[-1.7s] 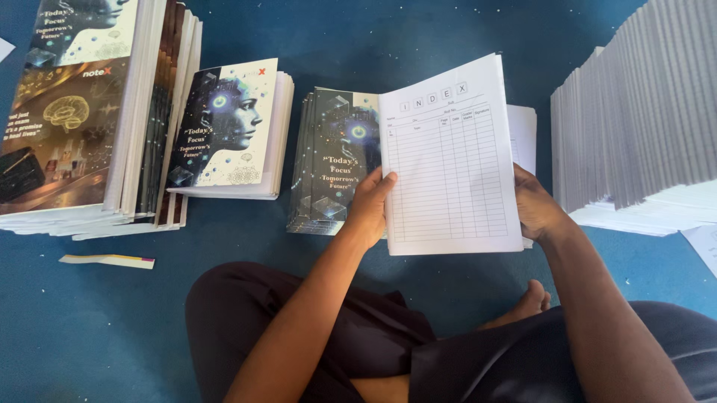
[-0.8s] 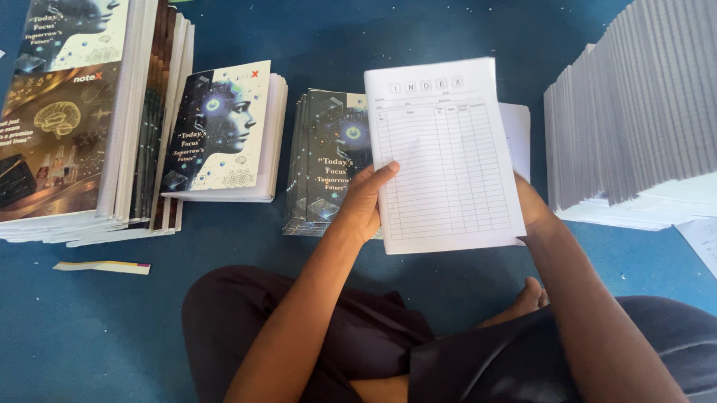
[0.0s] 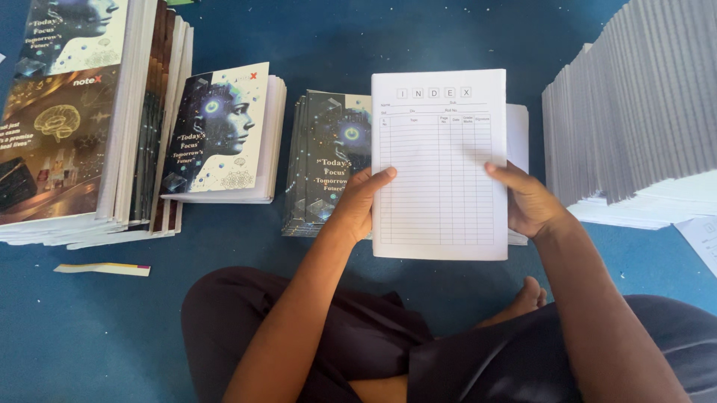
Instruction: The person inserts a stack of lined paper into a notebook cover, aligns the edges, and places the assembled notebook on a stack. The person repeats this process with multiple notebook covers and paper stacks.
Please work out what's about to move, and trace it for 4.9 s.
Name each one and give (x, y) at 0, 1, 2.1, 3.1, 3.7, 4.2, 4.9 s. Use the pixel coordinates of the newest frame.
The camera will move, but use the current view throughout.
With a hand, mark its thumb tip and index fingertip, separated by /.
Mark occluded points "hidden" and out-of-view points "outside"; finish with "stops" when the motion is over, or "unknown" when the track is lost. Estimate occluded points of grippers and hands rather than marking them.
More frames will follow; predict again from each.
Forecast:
white paper stack with index page: (440, 165) (471, 157) (458, 162) (449, 162) (445, 162) (464, 158) (469, 234)
notebook cover with blue robot face: (344, 160) (344, 160) (353, 149) (359, 158) (366, 148) (384, 153) (410, 169)
left hand: (392, 171)/(401, 171) (360, 237)/(366, 203) (358, 206)/(357, 195) (358, 187)/(313, 164) (364, 176)/(339, 153) (326, 168)/(317, 144) (345, 176)/(339, 149)
right hand: (482, 162)/(473, 156) (494, 172)/(495, 148) (471, 179)/(477, 159) (453, 180)/(456, 158) (448, 181)/(450, 156) (448, 180)/(450, 155) (444, 186)/(442, 162)

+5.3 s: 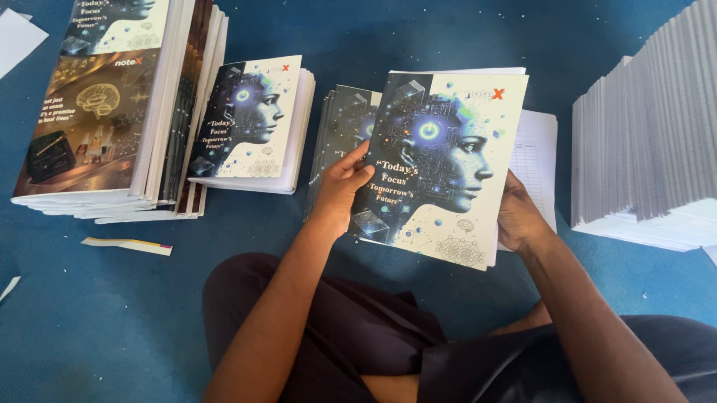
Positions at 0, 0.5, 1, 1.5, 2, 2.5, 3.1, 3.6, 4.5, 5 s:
notebook cover with blue robot face: (439, 167) (439, 166) (440, 165) (439, 160) (437, 169) (421, 160) (409, 115) (279, 88) (247, 115) (247, 112)
left hand: (374, 170)/(370, 143) (377, 170)/(374, 145) (380, 172)/(375, 147) (386, 172)/(376, 148) (387, 175)/(377, 145) (371, 167)/(361, 135) (311, 138)/(338, 129) (369, 166)/(377, 173) (378, 171)/(390, 175) (380, 169)/(388, 174)
right hand: (472, 182)/(470, 169) (471, 189)/(473, 171) (475, 187)/(476, 172) (470, 196)/(467, 179) (475, 191)/(475, 177) (477, 173)/(470, 165) (458, 144)/(455, 120) (324, 109)/(325, 86) (275, 128)/(289, 118) (279, 132)/(305, 122)

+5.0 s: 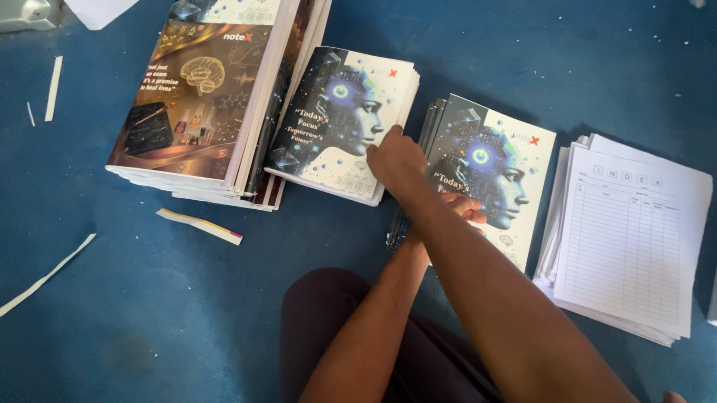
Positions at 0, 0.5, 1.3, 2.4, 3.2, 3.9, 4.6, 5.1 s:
folded white index sheet: (630, 235) (630, 235) (630, 235) (593, 227) (583, 226) (603, 233) (621, 242) (619, 240)
left hand: (470, 204)/(475, 208) (468, 198)/(464, 198) (538, 302)/(572, 270) (515, 216)/(514, 220) (485, 219)/(470, 192) (488, 210)/(476, 189) (499, 223)/(503, 212) (501, 224)/(505, 212)
right hand: (370, 147)/(396, 139) (423, 139)/(455, 109) (608, 292)/(659, 296) (532, 284)/(551, 246) (568, 265)/(594, 259) outside outside outside

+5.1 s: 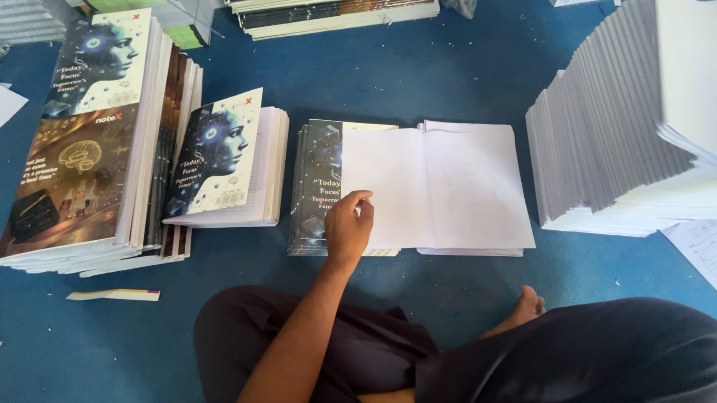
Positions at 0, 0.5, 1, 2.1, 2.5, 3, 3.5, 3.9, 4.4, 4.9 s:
folded white index sheet: (431, 186) (430, 188) (411, 188) (372, 157) (372, 157) (372, 157) (390, 185) (386, 188) (391, 170) (459, 182)
white lined paper stack: (689, 78) (607, 90) (488, 131) (441, 137) (456, 156) (465, 168) (484, 169) (481, 178) (468, 182) (515, 156)
left hand: (368, 203)/(370, 194) (362, 201)/(366, 191) (377, 204)/(378, 194) (436, 146)/(433, 168) (439, 146)/(453, 152) (406, 163)/(413, 174) (373, 217)/(329, 187) (345, 219)/(327, 179) (381, 191)/(372, 169) (420, 202)/(425, 193)
right hand: (664, 164)/(668, 168) (659, 146)/(661, 147) (545, 164)/(547, 148) (469, 205)/(465, 182) (495, 164)/(481, 186) (489, 182)/(502, 166) (511, 180)/(522, 163) (509, 185)/(513, 171) (496, 189)/(505, 176) (496, 188)/(497, 176)

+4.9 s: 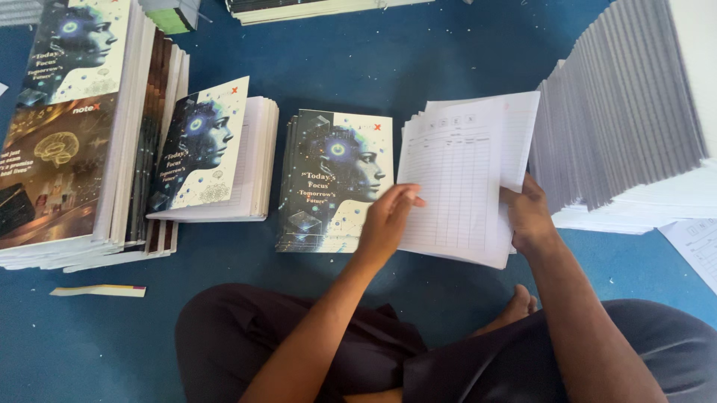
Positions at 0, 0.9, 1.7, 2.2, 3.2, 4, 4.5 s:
folded white index sheet: (454, 181) (455, 175) (445, 183) (442, 184) (440, 185) (434, 185) (432, 181)
white lined paper stack: (514, 151) (534, 138) (516, 147) (511, 154) (509, 155) (503, 162) (503, 103)
left hand: (416, 199)/(421, 189) (392, 197)/(391, 177) (389, 184)/(389, 165) (386, 184)/(385, 163) (386, 185)/(389, 167) (393, 185)/(402, 182) (390, 181)/(400, 179)
right hand: (494, 184)/(495, 172) (507, 178)/(505, 161) (486, 186)/(483, 172) (479, 189)/(476, 173) (479, 191)/(476, 173) (467, 183)/(471, 180) (475, 175)/(459, 180)

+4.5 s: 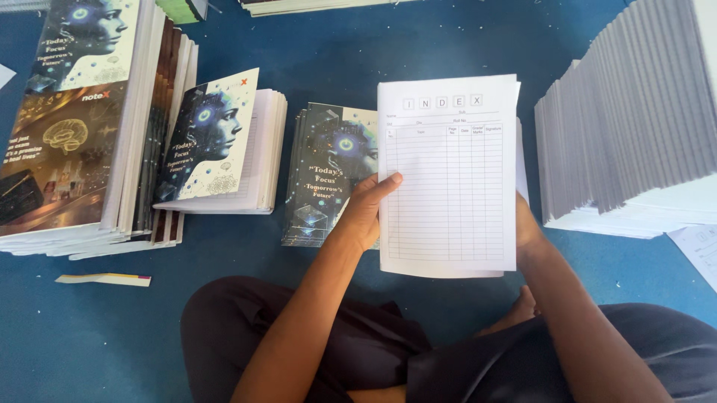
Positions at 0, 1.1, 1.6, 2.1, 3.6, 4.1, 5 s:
folded white index sheet: (447, 177) (447, 176) (472, 168) (482, 168) (456, 180) (460, 181) (487, 168)
notebook cover with blue robot face: (342, 171) (342, 171) (342, 171) (352, 175) (364, 164) (376, 166) (411, 179)
left hand: (398, 177)/(408, 175) (395, 178)/(402, 181) (361, 252)/(366, 200) (349, 249)/(359, 208) (360, 203)/(326, 177) (337, 188)/(312, 167) (357, 189)/(348, 153)
right hand: (485, 173)/(467, 179) (472, 198)/(476, 182) (495, 190)/(503, 179) (503, 190)/(511, 179) (466, 196)/(470, 187) (463, 199)/(464, 189) (459, 203)/(456, 188)

